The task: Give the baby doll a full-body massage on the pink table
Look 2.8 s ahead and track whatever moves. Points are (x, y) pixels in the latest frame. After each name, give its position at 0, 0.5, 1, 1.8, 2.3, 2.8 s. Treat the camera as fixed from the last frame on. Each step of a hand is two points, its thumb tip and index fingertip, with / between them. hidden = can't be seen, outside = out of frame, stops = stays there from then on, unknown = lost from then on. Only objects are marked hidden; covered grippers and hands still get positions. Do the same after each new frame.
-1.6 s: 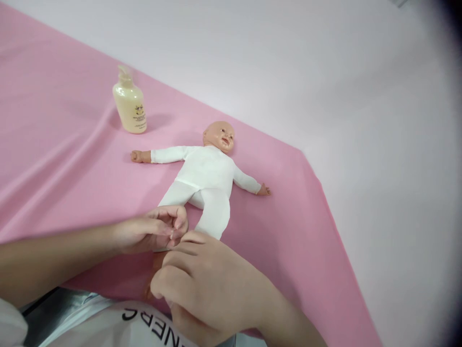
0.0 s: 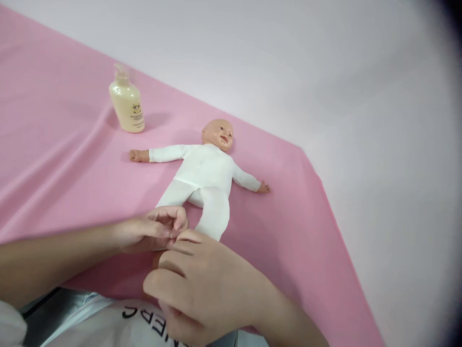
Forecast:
right hand: (162, 300)/(165, 293) (145, 313)/(161, 288) (152, 285)/(156, 290) (177, 309)/(169, 300) (181, 328)/(176, 312) unknown

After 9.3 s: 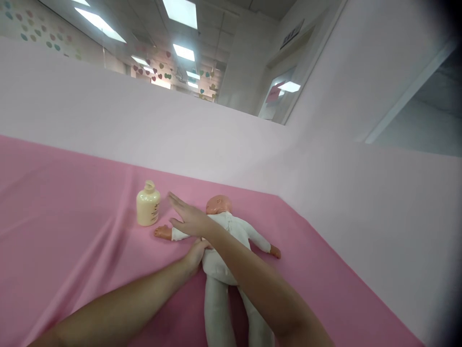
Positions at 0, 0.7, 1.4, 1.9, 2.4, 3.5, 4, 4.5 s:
baby doll in white outfit: (227, 260) (234, 264) (243, 261) stops
left hand: (214, 246)/(215, 238) (217, 247)/(215, 247) (219, 247)/(220, 229) (226, 271)/(236, 266) (226, 257)/(231, 249) (232, 266)/(238, 264) (229, 256)/(232, 252) (225, 252)/(227, 255)
right hand: (171, 221)/(167, 195) (221, 253)/(220, 228) unknown

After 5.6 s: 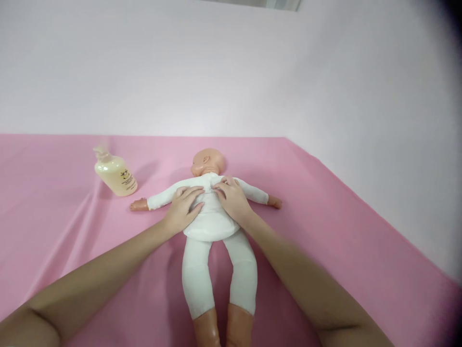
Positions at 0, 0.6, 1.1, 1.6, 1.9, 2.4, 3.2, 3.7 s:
left hand: (202, 202)/(205, 191) (201, 201)/(200, 182) (208, 218)/(214, 217) (209, 215)/(209, 219) (206, 210)/(208, 213) (204, 207)/(207, 209) (200, 202)/(207, 200) (201, 200)/(206, 198)
right hand: (218, 189)/(212, 188) (218, 188)/(218, 177) unknown

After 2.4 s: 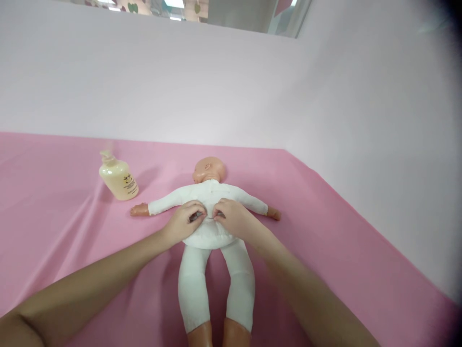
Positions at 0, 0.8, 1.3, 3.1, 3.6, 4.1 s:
left hand: (204, 215)/(206, 217) (200, 210)/(207, 209) (201, 208)/(206, 206) (204, 240)/(206, 231) (189, 234)/(198, 235) (192, 213)/(204, 213)
right hand: (218, 215)/(213, 220) (211, 204)/(208, 204) (212, 207)/(207, 204) unknown

